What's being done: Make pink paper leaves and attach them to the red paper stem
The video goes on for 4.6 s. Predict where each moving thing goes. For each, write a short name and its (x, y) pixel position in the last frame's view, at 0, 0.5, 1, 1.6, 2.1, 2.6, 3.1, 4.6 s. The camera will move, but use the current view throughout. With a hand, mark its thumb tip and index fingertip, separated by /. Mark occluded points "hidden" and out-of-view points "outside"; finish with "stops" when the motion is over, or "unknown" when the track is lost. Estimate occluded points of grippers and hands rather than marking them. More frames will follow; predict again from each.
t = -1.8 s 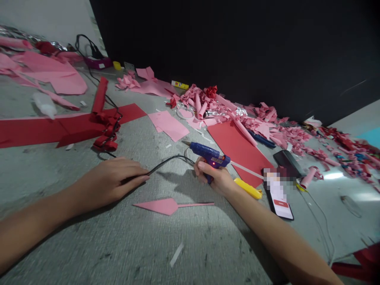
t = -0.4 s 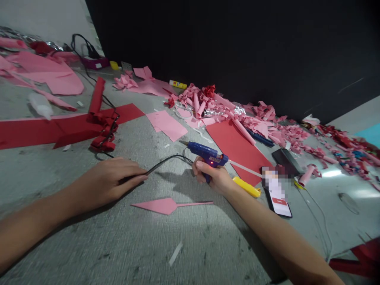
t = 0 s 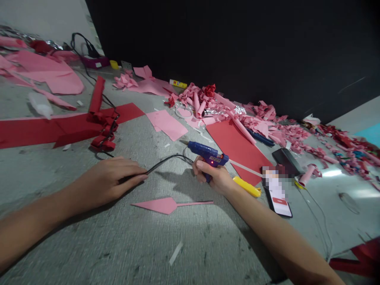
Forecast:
left hand: (145, 176)/(149, 176) (145, 176)/(149, 176) (145, 176)/(148, 176) (146, 176)/(149, 176) (147, 174)/(149, 178) (148, 174)/(148, 175) (146, 171)/(145, 171) (160, 203)/(160, 201)

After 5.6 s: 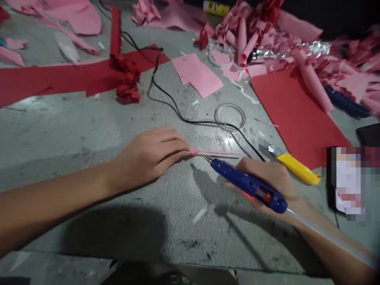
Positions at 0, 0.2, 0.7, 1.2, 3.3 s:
blue hot glue gun: (248, 176) (246, 184) (250, 184) (252, 183) hidden
left hand: (190, 156)/(191, 155) (189, 158)/(190, 156) (193, 168)/(185, 161) (185, 161)/(182, 161) (183, 153)/(184, 159)

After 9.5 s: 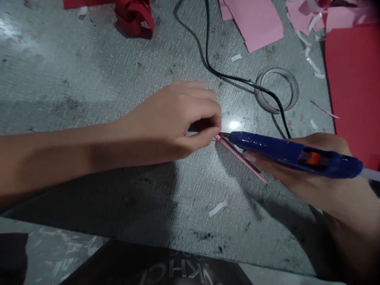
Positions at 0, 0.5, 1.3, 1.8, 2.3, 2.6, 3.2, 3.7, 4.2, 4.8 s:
blue hot glue gun: hidden hidden hidden outside (313, 11) stops
pink paper leaf with thin stalk: (217, 138) (218, 137) (222, 141) (222, 140) (219, 143) (223, 145) (250, 131) (368, 125) (315, 163) (297, 166)
left hand: (222, 129)/(211, 138) (222, 130)/(213, 137) (223, 139)/(218, 139) (218, 158)/(219, 142) (213, 146)/(212, 142) (221, 144)/(215, 140) (257, 138)/(230, 139) unknown

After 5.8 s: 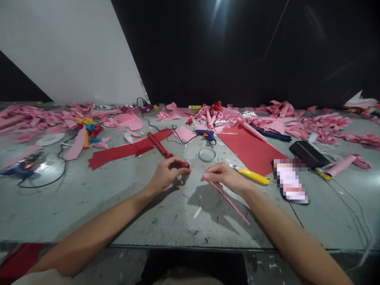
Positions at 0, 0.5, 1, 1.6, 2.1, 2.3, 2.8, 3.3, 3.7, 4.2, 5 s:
pink paper leaf with thin stalk: (230, 203) (219, 198) (211, 200) (209, 196) (212, 199) (211, 201) (213, 199) (212, 175) (208, 168) (207, 163) (200, 164)
red paper stem with curls: (166, 154) (170, 158) (171, 159) (170, 158) (171, 159) (171, 159) (171, 157) (171, 162) stops
left hand: (189, 169)/(184, 165) (192, 182)/(193, 183) (189, 175)/(188, 179) (191, 177)/(190, 181) (190, 179)/(190, 182) (188, 181)/(192, 182) (188, 189)/(197, 184) (187, 177)/(189, 183) (189, 179)/(188, 188) (188, 178)/(189, 181) (190, 182)/(188, 183)
right hand: (202, 175)/(204, 183) (191, 187)/(197, 191) (191, 183)/(197, 191) (192, 183)/(197, 191) (195, 185)/(201, 194) (194, 186)/(200, 196) (199, 190)/(197, 196) (198, 182)/(196, 178) (195, 178)/(195, 184) (194, 179)/(195, 183) (192, 179)/(197, 188)

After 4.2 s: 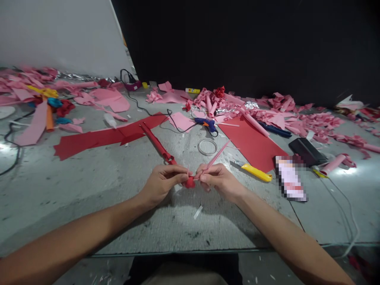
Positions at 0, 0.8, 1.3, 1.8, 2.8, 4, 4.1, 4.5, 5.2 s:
pink paper leaf with thin stalk: (214, 159) (205, 160) (198, 163) (201, 163) (212, 163) (217, 173) (217, 174) (216, 173) (214, 173)
left hand: (190, 176)/(190, 179) (192, 180)/(190, 181) (194, 182)/(191, 182) (192, 181)/(191, 181) (194, 188)/(193, 184) (196, 191)/(194, 179) (196, 192)/(195, 180) (196, 191)/(195, 183) (194, 188)/(193, 186)
right hand: (198, 178)/(198, 182) (196, 179)/(200, 187) (193, 183)/(199, 190) (193, 178)/(192, 189) (198, 175)/(191, 181) (196, 178)/(195, 179) (196, 179)/(195, 179) (197, 178)/(195, 178) (196, 180)/(195, 185)

